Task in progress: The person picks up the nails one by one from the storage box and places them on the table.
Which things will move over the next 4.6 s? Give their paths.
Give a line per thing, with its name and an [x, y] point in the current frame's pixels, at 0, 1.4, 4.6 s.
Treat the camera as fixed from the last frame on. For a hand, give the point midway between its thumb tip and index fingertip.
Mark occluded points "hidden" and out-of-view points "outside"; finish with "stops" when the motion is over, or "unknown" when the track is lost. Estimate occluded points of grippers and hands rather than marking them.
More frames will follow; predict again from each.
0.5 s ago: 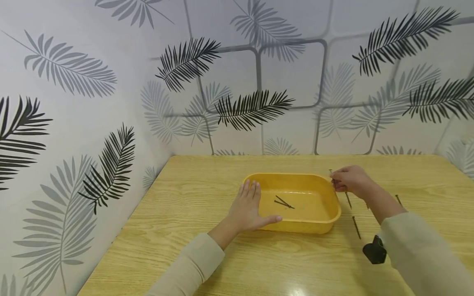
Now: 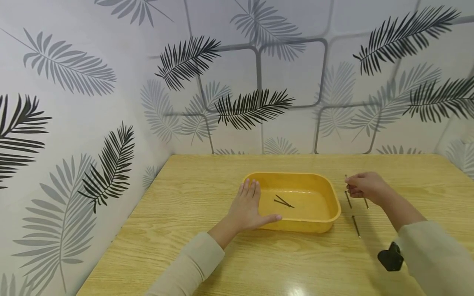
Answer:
dark metal nail: [347, 184] hidden [373, 227]

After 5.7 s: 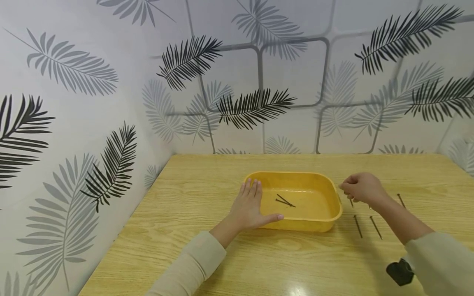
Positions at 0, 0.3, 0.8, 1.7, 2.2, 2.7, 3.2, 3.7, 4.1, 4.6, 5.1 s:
right hand: [334, 185] [320, 183] [296, 190] [282, 191] [284, 196] [287, 199] [288, 197] [289, 197] [285, 199] [282, 198] [276, 195]

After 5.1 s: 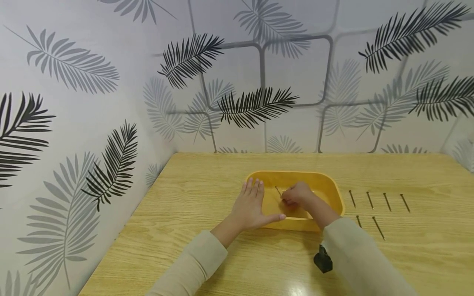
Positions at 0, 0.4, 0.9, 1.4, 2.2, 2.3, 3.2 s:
dark metal nail: [280, 193] [285, 190] [293, 183] [300, 180] [312, 174] [315, 173] [336, 172]
right hand: [278, 195] [283, 191] [290, 185] [296, 180] [306, 175] [308, 175] [327, 174]

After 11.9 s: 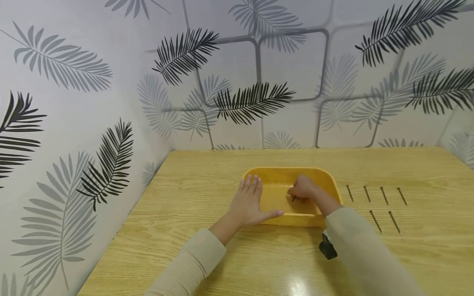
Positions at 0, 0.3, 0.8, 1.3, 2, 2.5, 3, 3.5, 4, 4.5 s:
dark metal nail: [293, 197] [295, 196] [293, 193] [299, 191] [300, 189] [298, 184] [302, 180] [307, 175] [316, 171] hidden
right hand: [288, 192] [293, 189] [293, 188] [298, 189] [297, 187] [291, 183] [297, 178] [302, 176] [309, 171] unknown

